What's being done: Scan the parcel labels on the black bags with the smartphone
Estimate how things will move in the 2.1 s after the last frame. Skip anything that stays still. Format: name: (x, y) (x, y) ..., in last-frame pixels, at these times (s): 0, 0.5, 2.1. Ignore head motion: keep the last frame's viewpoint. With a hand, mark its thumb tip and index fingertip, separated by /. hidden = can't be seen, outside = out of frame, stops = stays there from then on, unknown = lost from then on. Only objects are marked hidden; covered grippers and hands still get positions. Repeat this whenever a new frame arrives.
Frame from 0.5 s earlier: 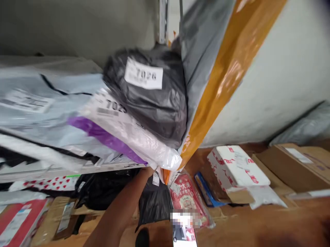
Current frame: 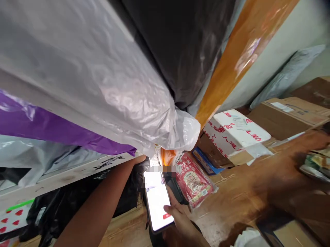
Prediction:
smartphone: (158, 200) (153, 182) (158, 188)
right hand: (162, 205)/(160, 184) (160, 180)/(155, 170) (160, 208)/(160, 177)

